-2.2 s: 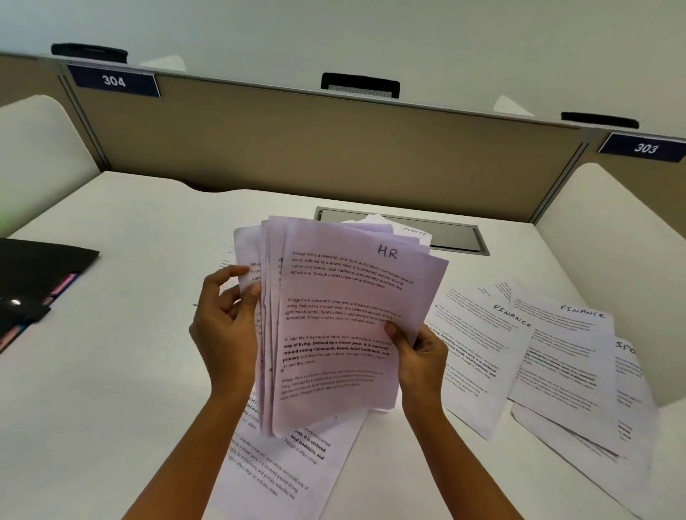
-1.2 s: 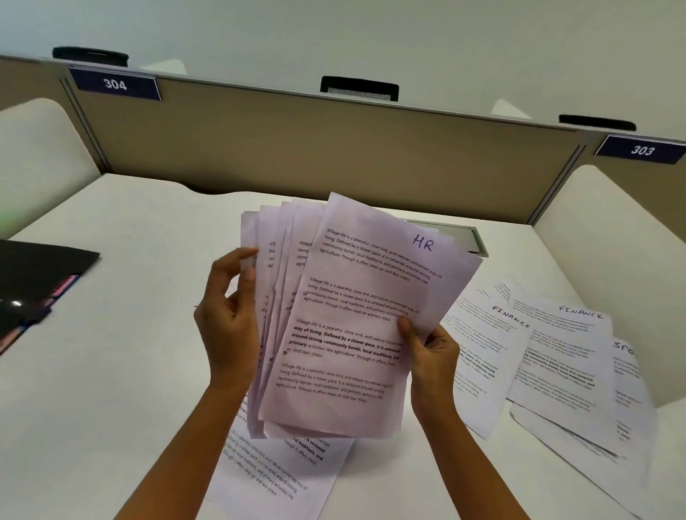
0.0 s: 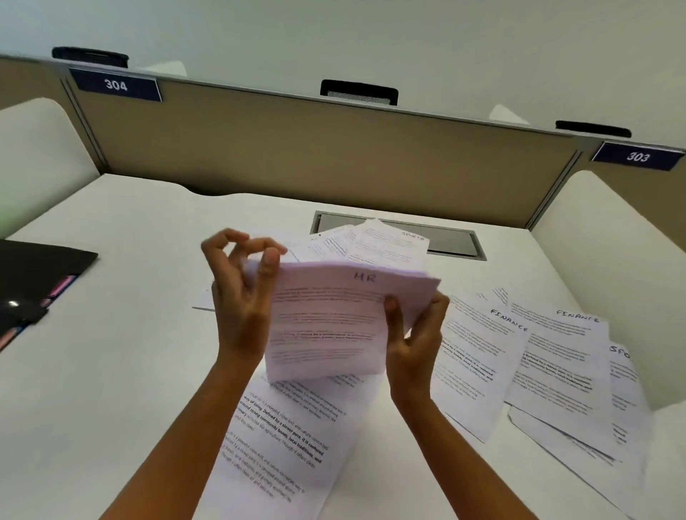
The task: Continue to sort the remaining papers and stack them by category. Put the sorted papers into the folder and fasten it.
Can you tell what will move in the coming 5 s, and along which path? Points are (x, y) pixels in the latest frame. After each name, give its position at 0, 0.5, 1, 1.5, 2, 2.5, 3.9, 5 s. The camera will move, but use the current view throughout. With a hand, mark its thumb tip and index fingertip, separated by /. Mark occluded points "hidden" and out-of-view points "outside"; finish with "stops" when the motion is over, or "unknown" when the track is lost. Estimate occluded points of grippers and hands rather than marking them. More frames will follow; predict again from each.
stack of HR papers: (330, 319) (335, 301) (330, 306) (338, 313) (336, 329) (319, 319) (104, 319) (76, 298)
black expanding folder with smiley face: (30, 284) (30, 284) (30, 284) (30, 284) (30, 284) (30, 284) outside outside
left hand: (275, 247)/(251, 239) (279, 269)/(278, 263) (261, 281)/(267, 276) (273, 294)/(277, 292) (279, 341)/(285, 335) (261, 331)/(261, 331) outside outside
right hand: (390, 298)/(413, 288) (402, 288)/(410, 284) (400, 301)/(399, 300) (401, 320)/(393, 320) (393, 352)/(388, 347) (374, 347)/(372, 351) (148, 343)/(147, 332) (109, 322)/(106, 313)

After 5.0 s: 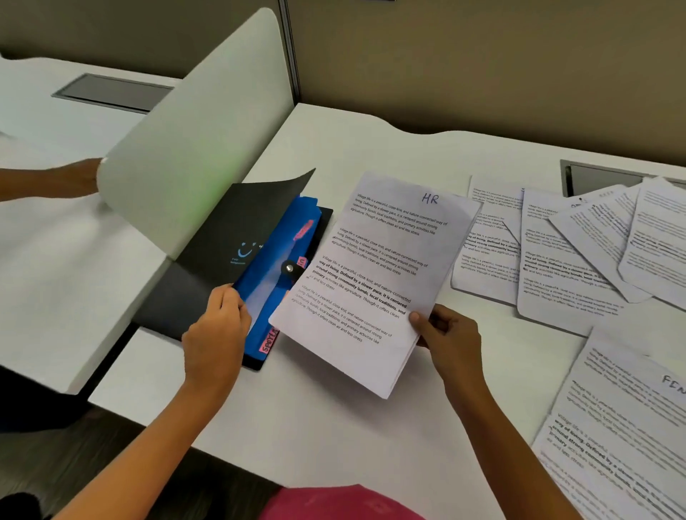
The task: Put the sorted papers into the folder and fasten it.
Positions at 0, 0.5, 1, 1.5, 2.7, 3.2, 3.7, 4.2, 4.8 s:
stack of HR papers: (375, 281) (388, 281) (384, 285) (365, 275) (284, 264) (248, 286) hidden hidden hidden
black expanding folder with smiley face: (236, 268) (232, 265) (231, 269) (224, 266) (213, 259) (216, 248) (216, 252) (218, 265) (216, 273)
left hand: (245, 309)/(233, 311) (261, 341)/(248, 322) (252, 319)/(243, 327) (222, 300)/(219, 306) (228, 294)/(222, 300) (233, 290)/(226, 288) (248, 303)/(239, 304) (273, 327)/(279, 317) (303, 301)/(295, 273)
right hand: (414, 314)/(414, 305) (420, 312)/(423, 306) (418, 316)/(419, 307) (403, 303)/(400, 301) (313, 280)/(303, 273) (264, 263)/(265, 270) (283, 258)/(285, 252) (412, 305)/(396, 295) (463, 366)/(448, 350)

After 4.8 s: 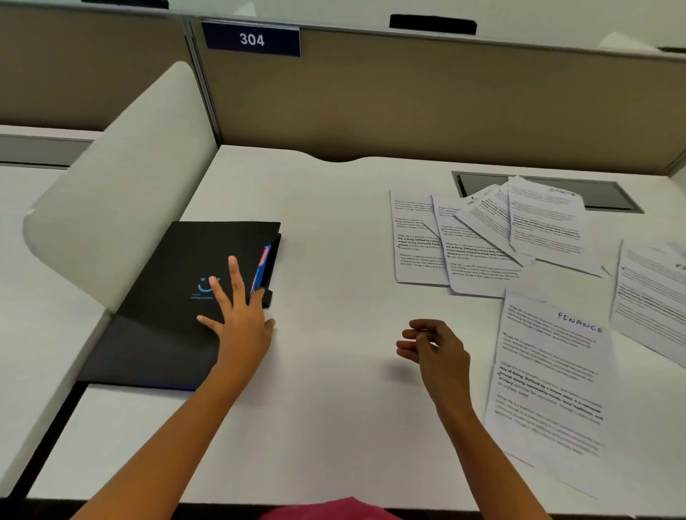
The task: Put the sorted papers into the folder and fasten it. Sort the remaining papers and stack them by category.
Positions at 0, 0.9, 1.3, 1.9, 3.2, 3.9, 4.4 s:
black expanding folder with smiley face: (188, 302) (190, 299) (208, 294) (215, 292) (204, 301) (273, 242) (273, 242)
stack of FINANCE papers: (549, 386) (549, 386) (549, 386) (549, 386) (549, 386) (549, 386) (559, 395)
left hand: (271, 322)/(257, 297) (273, 331)/(262, 308) (278, 329)/(280, 312) (265, 313)/(244, 289) (255, 312)/(254, 315) (420, 321)/(421, 315) (520, 371)/(493, 341)
right hand: (427, 338)/(412, 327) (446, 358)/(432, 346) (418, 352)/(405, 340) (272, 304)/(281, 287) (322, 282)/(309, 277) (541, 339)/(536, 330) (611, 397)/(618, 381)

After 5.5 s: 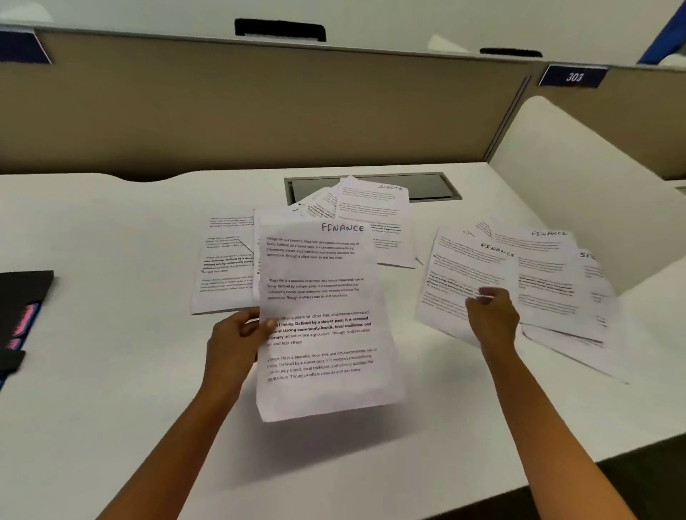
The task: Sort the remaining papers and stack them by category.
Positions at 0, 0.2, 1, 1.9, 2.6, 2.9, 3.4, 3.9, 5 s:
stack of FINANCE papers: (324, 316) (355, 304) (394, 330) (407, 323) (419, 314) (413, 317) (411, 319) (425, 378) (408, 321)
FINANCE sheet: (467, 287) (463, 286) (471, 240) (369, 319) (382, 314) (376, 316) (371, 319) hidden hidden
FINANCE sheet: (547, 281) (547, 281) (547, 281) (547, 281) (502, 283) (501, 281) (508, 260) (400, 291) (391, 322)
FINANCE sheet: hidden hidden hidden (544, 257) (544, 257) (544, 257) (544, 257) (544, 257) (512, 280)
left hand: (275, 320)/(272, 308) (307, 315)/(302, 302) (358, 330)/(343, 323) (369, 331)/(358, 324) (382, 323)/(371, 316) (375, 326)/(362, 318) (370, 329)/(362, 321) (370, 336)/(359, 331) (370, 338)/(354, 331)
right hand: (472, 302)/(482, 293) (493, 302)/(528, 303) (554, 247)/(554, 250) (488, 287)/(487, 278) (519, 303)/(546, 279) (523, 301)/(573, 291) (566, 254)/(567, 253) (475, 293)/(467, 295) (500, 301)/(497, 296)

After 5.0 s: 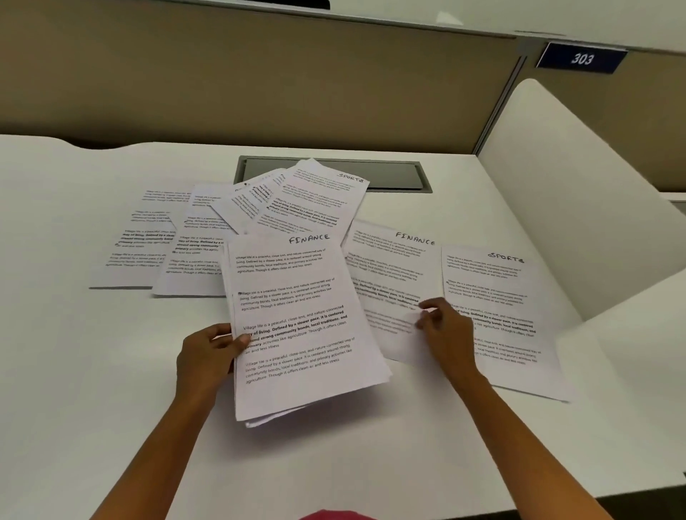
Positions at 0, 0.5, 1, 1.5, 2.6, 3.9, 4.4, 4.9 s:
stack of FINANCE papers: (300, 324) (288, 334) (290, 389) (278, 336) (148, 301) (126, 309) (114, 327) (133, 311)
FINANCE sheet: (300, 322) (286, 332) hidden hidden hidden hidden hidden hidden
FINANCE sheet: (391, 289) (391, 292) (292, 267) (262, 332) (77, 283) (38, 286) (20, 305) hidden
FINANCE sheet: (249, 202) (249, 202) (249, 202) (249, 202) (249, 202) (265, 233) (149, 253) (107, 297)
SPORTS sheet: (313, 202) (313, 202) (313, 202) (313, 202) (322, 246) (402, 260) stops
SPORTS sheet: (195, 249) (195, 249) (195, 249) (195, 249) (195, 249) (195, 249) (195, 249) (184, 233)
left hand: (250, 337)/(239, 327) (236, 345)/(223, 335) (228, 342)/(231, 334) (232, 349)/(222, 341) (87, 318)/(83, 307) (64, 323)/(61, 313) (36, 299)/(66, 331) (68, 332)/(66, 318)
right hand: (423, 314)/(422, 307) (435, 304)/(442, 300) (376, 282)/(383, 263) (347, 330)/(347, 307) (334, 303)/(349, 295) (304, 269)/(322, 269) (201, 297)/(219, 289) (217, 297)/(228, 281)

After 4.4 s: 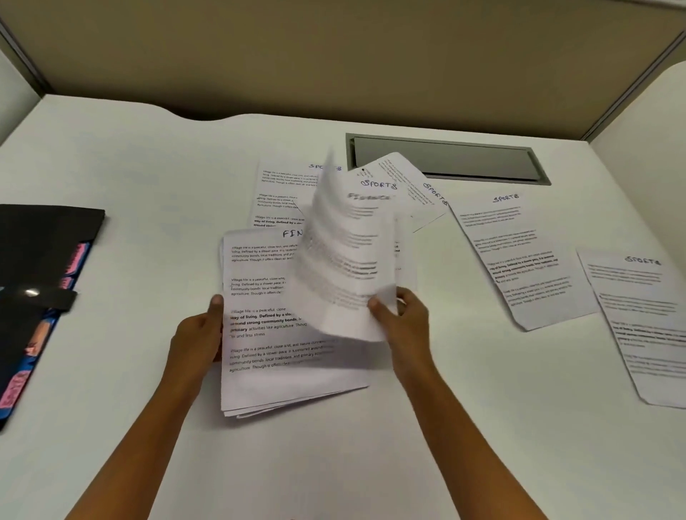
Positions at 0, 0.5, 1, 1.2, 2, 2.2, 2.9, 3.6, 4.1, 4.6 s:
stack of FINANCE papers: (284, 324) (297, 308) (288, 295) (302, 296) (340, 285) (355, 236) (375, 272) (364, 294) (371, 300) (374, 300)
FINANCE sheet: (345, 257) (300, 300) (291, 290) (306, 292) hidden hidden hidden hidden hidden hidden
SPORTS sheet: (394, 214) (367, 235) (424, 276) (452, 289) (495, 324) stops
left hand: (218, 296)/(238, 325) (244, 328)/(236, 313) (236, 319)/(231, 300) (246, 319)/(242, 299) (273, 311)/(277, 290) (281, 277)/(285, 263) (261, 232)/(279, 229) (275, 282)/(283, 271) (286, 309)/(304, 309) (296, 320)/(313, 317)
right hand: (370, 299)/(380, 290) (377, 297)/(383, 280) (461, 339)/(471, 325) (486, 357)/(499, 356) (393, 302)/(392, 293) (417, 278)/(422, 261) (447, 267)/(466, 251) (431, 300)/(438, 290) (444, 310)/(443, 307) (436, 321)/(434, 308)

